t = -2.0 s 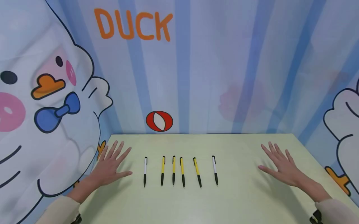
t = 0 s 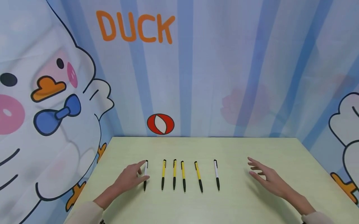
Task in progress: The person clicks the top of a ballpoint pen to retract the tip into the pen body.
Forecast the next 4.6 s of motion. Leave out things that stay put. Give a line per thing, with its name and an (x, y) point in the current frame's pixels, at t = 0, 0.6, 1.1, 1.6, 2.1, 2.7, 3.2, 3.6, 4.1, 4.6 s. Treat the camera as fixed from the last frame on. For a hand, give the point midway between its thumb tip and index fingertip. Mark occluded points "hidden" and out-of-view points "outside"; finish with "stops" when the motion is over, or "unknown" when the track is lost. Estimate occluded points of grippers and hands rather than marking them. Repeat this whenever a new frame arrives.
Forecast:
white ballpoint pen with black grip: (146, 175) (146, 175) (149, 171) (152, 165) (159, 164) (173, 159) (179, 161) (185, 162) (191, 165) (194, 169)
left hand: (149, 165) (149, 167) (152, 165) (154, 158) (161, 157) (174, 151) (179, 154) (184, 154) (190, 156) (193, 158)
right hand: (242, 160) (238, 165) (236, 165) (235, 161) (229, 161) (215, 162) (207, 159) (204, 152) (195, 155) (193, 158)

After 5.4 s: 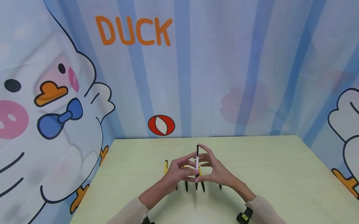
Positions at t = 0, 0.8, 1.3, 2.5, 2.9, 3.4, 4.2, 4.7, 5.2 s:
white ballpoint pen with black grip: (197, 167) (190, 167) (176, 168) (148, 169) (148, 174) (149, 174) (147, 177) stops
left hand: (196, 156) (189, 157) (178, 158) (152, 162) (152, 167) (152, 167) (165, 161) (168, 164) (165, 161)
right hand: (195, 157) (204, 154) (216, 153) (234, 156) (234, 158) (234, 157) (229, 154) stops

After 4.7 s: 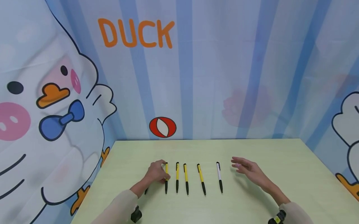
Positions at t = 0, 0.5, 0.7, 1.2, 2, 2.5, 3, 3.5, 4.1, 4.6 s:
yellow ballpoint pen with black grip: (167, 177) (164, 176) (164, 177) (163, 177) (171, 178) (179, 177) (187, 178) (194, 177) (198, 177) (202, 178)
left hand: (169, 166) (166, 163) (167, 163) (168, 162) (177, 161) (183, 160) (191, 161) (197, 161) (199, 161) (201, 162)
right hand: (230, 157) (231, 157) (231, 157) (230, 157) (230, 157) (223, 157) (211, 158) (199, 163) stops

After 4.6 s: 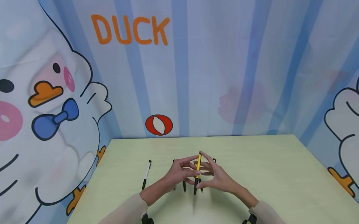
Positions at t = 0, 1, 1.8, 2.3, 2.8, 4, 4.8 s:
yellow ballpoint pen with black grip: (197, 174) (166, 169) (159, 173) (160, 174) (156, 176) (157, 179) (157, 179)
left hand: (198, 159) (171, 158) (161, 161) (164, 163) (162, 164) (176, 164) (174, 164)
right hand: (196, 162) (217, 156) (225, 158) (225, 159) (227, 159) (225, 161) (222, 159)

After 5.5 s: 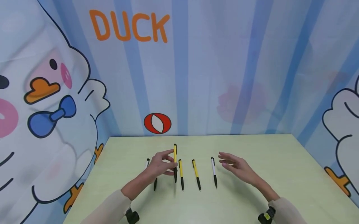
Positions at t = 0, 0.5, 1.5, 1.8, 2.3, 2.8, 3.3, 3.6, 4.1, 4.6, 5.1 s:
yellow ballpoint pen with black grip: (175, 163) (184, 165) (196, 172) (198, 171) (200, 171) (191, 170) (178, 171) (173, 169) (171, 172) (167, 173) (166, 178)
left hand: (176, 154) (184, 154) (196, 158) (196, 157) (198, 158) (191, 158) (180, 158) (175, 158) (174, 162) (172, 164) (175, 160)
right hand: (217, 155) (208, 154) (196, 159) (195, 158) (199, 158) (208, 159) (216, 159) (220, 159) (226, 158) stops

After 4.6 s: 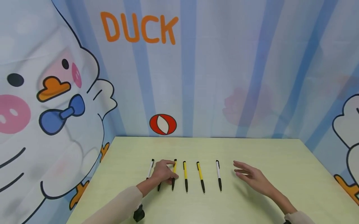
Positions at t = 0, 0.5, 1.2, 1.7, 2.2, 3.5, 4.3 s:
yellow ballpoint pen with black grip: (186, 176) (186, 176) (190, 179) (189, 179) (187, 179) (193, 173) (204, 179)
left hand: (177, 166) (179, 161) (190, 166) (188, 170) (187, 167) (191, 159) (200, 162)
right hand: (230, 163) (230, 163) (229, 165) (229, 165) (228, 165) (215, 161) (202, 162)

